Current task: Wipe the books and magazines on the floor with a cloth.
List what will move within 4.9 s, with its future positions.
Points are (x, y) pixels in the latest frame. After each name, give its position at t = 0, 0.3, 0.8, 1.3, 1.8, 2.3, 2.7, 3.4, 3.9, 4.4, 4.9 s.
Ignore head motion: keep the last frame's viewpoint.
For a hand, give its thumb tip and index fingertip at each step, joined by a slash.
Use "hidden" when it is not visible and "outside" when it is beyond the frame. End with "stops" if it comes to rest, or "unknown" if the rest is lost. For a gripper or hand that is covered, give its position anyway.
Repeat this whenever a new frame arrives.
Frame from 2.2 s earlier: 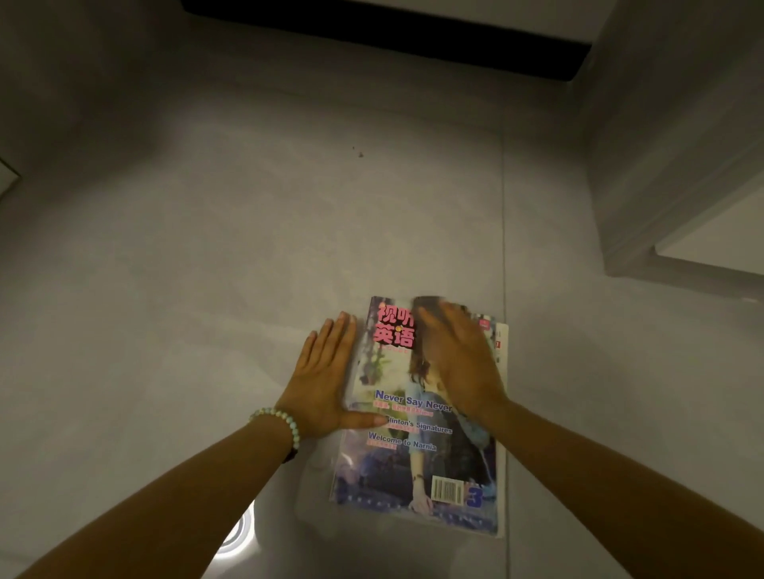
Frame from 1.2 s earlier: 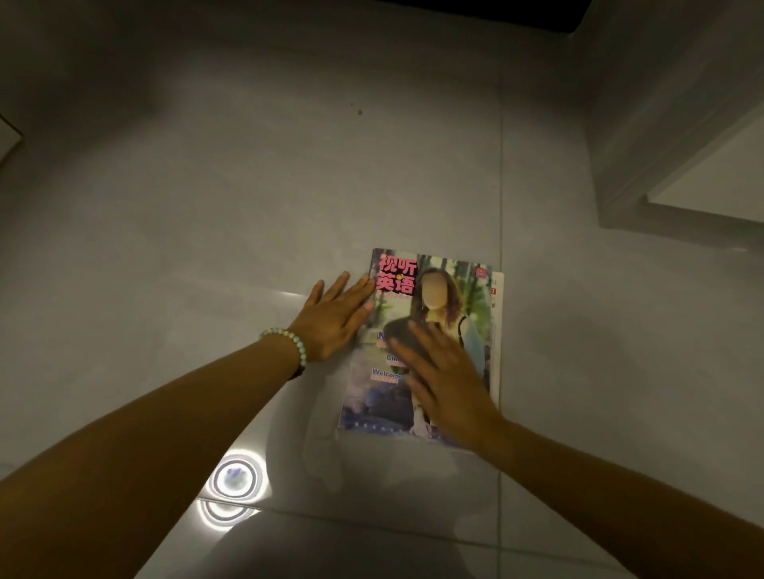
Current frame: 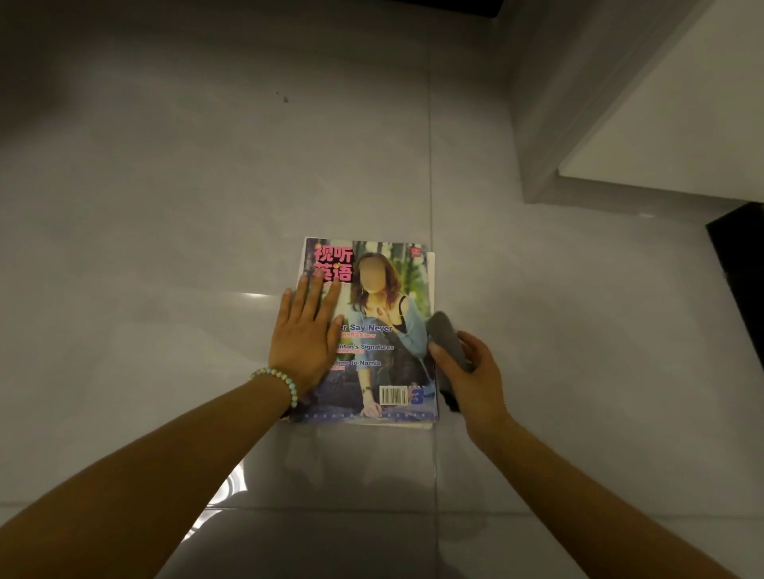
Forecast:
dark gray cloth: (446, 349) (471, 345) (375, 323) (439, 274) (353, 275) (352, 254) (360, 240) (329, 356) (416, 337) (420, 260) (453, 269)
magazine with woman on cover and black back: (364, 328) (381, 333) (345, 321) (370, 318) stops
left hand: (342, 315)/(332, 277) (359, 318)/(350, 280) (342, 258)/(359, 273) (332, 259)/(346, 278) (344, 354)/(317, 276) (344, 351)/(318, 273) (342, 351)/(317, 274) (317, 310)/(324, 278) (356, 311)/(328, 285) (386, 324)/(382, 287) (400, 267)/(388, 234)
right hand: (431, 351)/(450, 334) (453, 322)/(446, 341) (356, 311)/(348, 303) (429, 248)/(418, 242) (356, 293)/(351, 260) (351, 261)/(341, 231) (367, 246)/(365, 215) (333, 375)/(313, 344) (420, 349)/(419, 316) (419, 267)/(426, 242) (456, 247)/(447, 251)

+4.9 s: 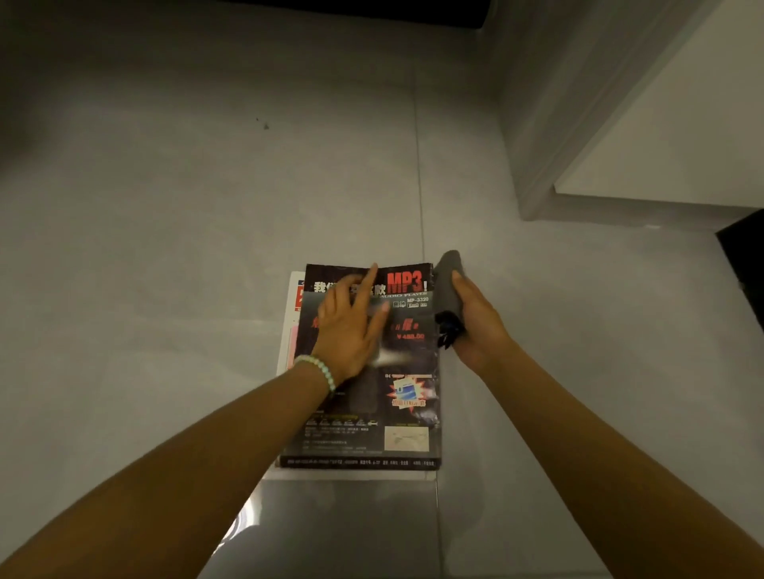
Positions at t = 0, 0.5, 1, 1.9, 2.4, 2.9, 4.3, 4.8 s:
dark gray cloth: (448, 298) (430, 284) (422, 390) (410, 381) outside hidden outside (381, 310)
magazine with woman on cover and black back: (364, 363) (361, 364) (343, 360) (321, 301) hidden hidden hidden hidden
left hand: (389, 302)/(376, 265) (405, 243)/(398, 264) (382, 232)/(377, 245) (335, 234)/(347, 245) unknown
right hand: (449, 276)/(441, 278) (427, 263)/(427, 254) (406, 377)/(417, 356) (392, 372)/(402, 344) unknown

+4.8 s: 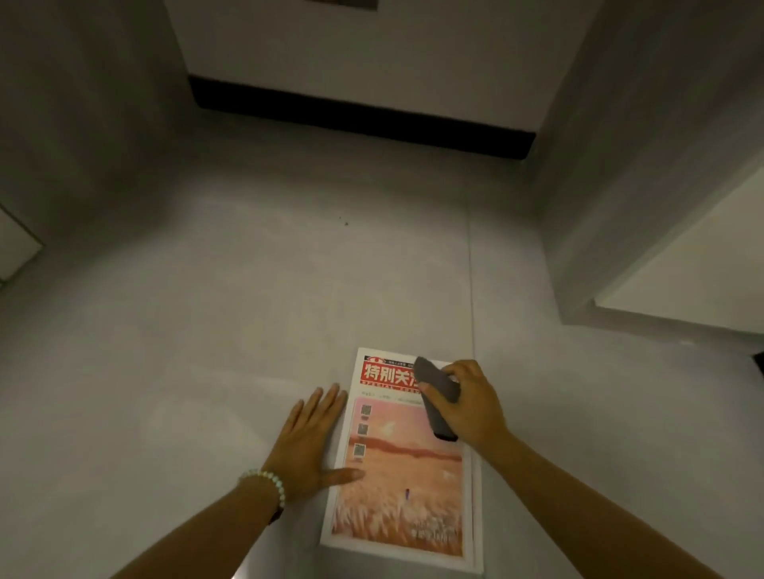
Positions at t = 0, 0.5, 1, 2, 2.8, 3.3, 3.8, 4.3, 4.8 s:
dark gray cloth: (437, 394) (355, 365) (396, 393) (412, 481) (451, 390) (424, 456) (429, 421) (518, 432) (438, 417)
magazine with pink field cover and running track back: (406, 454) (401, 455) (403, 455) (403, 452) (406, 452) (406, 449) (407, 438) (425, 432) (423, 446)
left hand: (370, 470)/(342, 384) (366, 473)/(336, 386) (364, 471)/(351, 393) (359, 452)/(351, 391) (368, 458)/(351, 392) (349, 392)/(367, 384) (364, 373)/(396, 380) (388, 402)/(386, 397) (391, 493)/(369, 398)
right hand: (422, 386)/(438, 378) (350, 370)/(351, 344) (397, 398)/(393, 371) (412, 494)/(416, 454) (450, 390)/(458, 365) (424, 434)/(426, 417) (410, 402)/(423, 389) (498, 408)/(506, 409) (435, 427)/(431, 397)

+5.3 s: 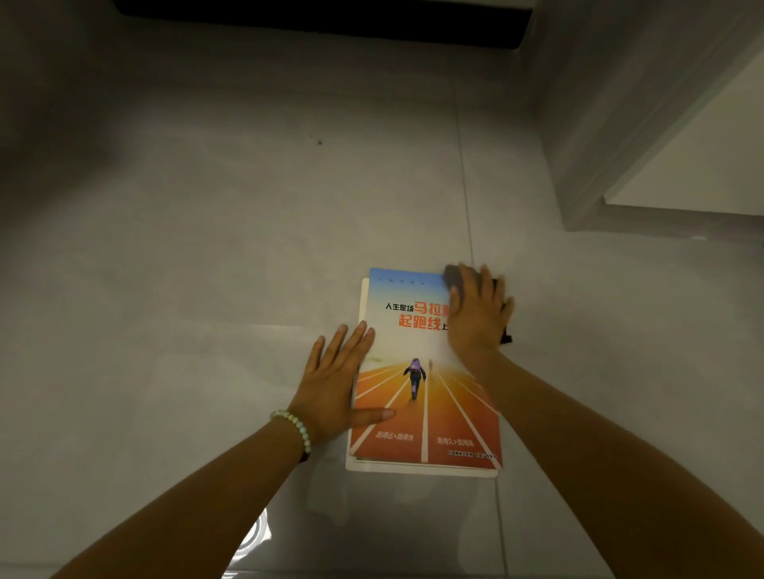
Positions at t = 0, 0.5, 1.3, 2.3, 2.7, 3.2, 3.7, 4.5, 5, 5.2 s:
dark gray cloth: (466, 290) (392, 279) (410, 344) (469, 419) (497, 396) (503, 361) (496, 307) (519, 430) (493, 392) (477, 398)
magazine with pink field cover and running track back: (427, 365) (423, 369) (426, 370) (426, 367) (433, 370) (436, 359) (451, 382) (428, 357) (404, 335) (399, 314)
left hand: (395, 413)/(370, 326) (394, 412)/(370, 326) (359, 358)/(366, 319) (401, 376)/(386, 339) (429, 389)/(412, 336) (437, 299)/(408, 260) (460, 259)/(454, 286) (435, 219)/(425, 254) (452, 315)/(450, 326) (423, 292)/(440, 301)
right hand: (456, 287)/(464, 265) (380, 285)/(375, 260) (395, 356)/(393, 324) (461, 436)/(456, 398) (503, 374)/(502, 365) (492, 340)/(496, 340) (496, 277)/(469, 281) (508, 410)/(493, 395) (477, 370)/(479, 354) (461, 376)/(465, 354)

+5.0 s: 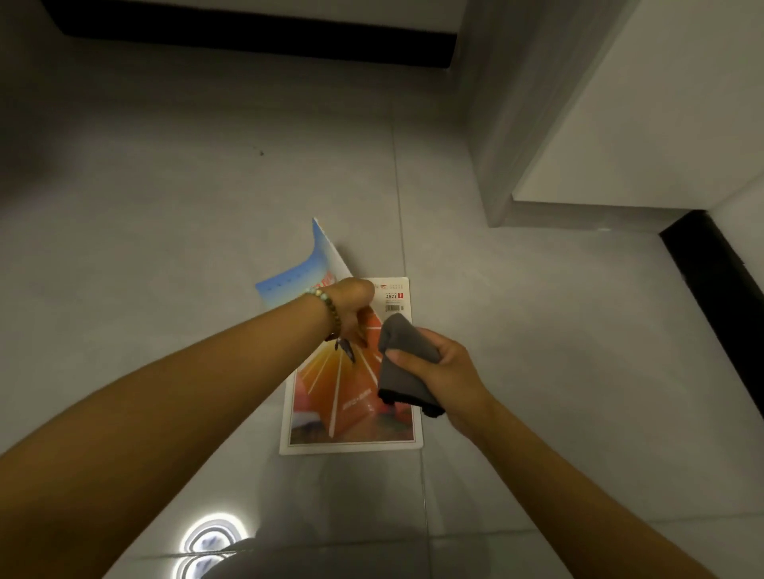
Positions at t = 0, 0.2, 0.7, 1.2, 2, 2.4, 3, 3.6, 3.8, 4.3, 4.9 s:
dark gray cloth: (406, 365) (391, 372) (487, 161) hidden hidden hidden (376, 303) (344, 272) (308, 279) (329, 291) (359, 320)
magazine with pink field cover and running track back: (331, 322) (320, 301) outside hidden hidden hidden hidden hidden hidden hidden hidden
magazine with red and blue sunset cover: (364, 400) (364, 400) (364, 400) (364, 400) (364, 400) (364, 400) (364, 400) (322, 342) (320, 343) (328, 344) (316, 347)
left hand: (375, 302)/(378, 314) (347, 282)/(360, 289) outside unknown
right hand: (390, 347)/(394, 333) (375, 352)/(382, 334) (507, 105)/(481, 108) unknown

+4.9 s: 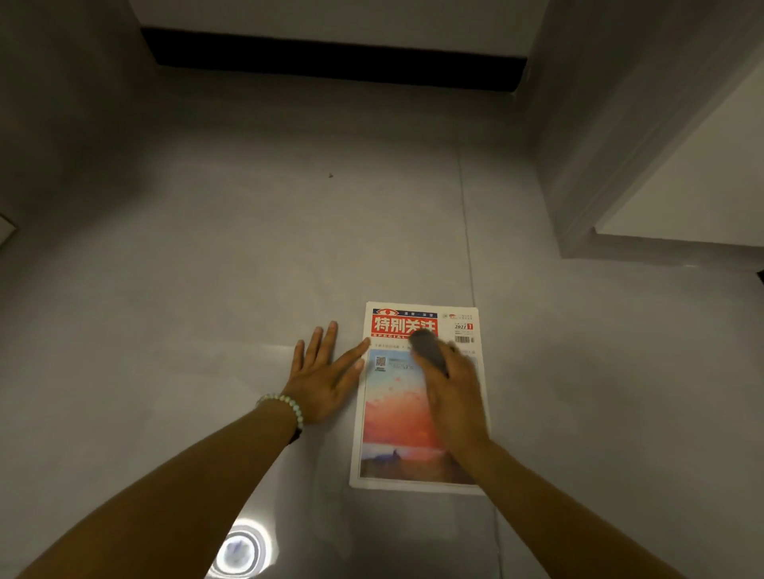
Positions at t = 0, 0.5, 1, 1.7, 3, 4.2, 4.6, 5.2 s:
dark gray cloth: (429, 351) (416, 423) (459, 450) (464, 335) (509, 344) (464, 306) (391, 333) (397, 413)
left hand: (360, 368)/(364, 332) (377, 389)/(365, 335) (391, 385)/(369, 331) (414, 364)/(373, 326) (395, 356)/(387, 342) (400, 409)/(370, 335) (379, 360)/(362, 321) (380, 385)/(368, 334)
right hand: (392, 392)/(402, 356) (401, 473)/(392, 437) (457, 480)/(442, 451) (460, 335)/(463, 304) (489, 340)/(515, 321) (458, 322)/(470, 289) (388, 361)/(382, 323) (409, 441)/(388, 402)

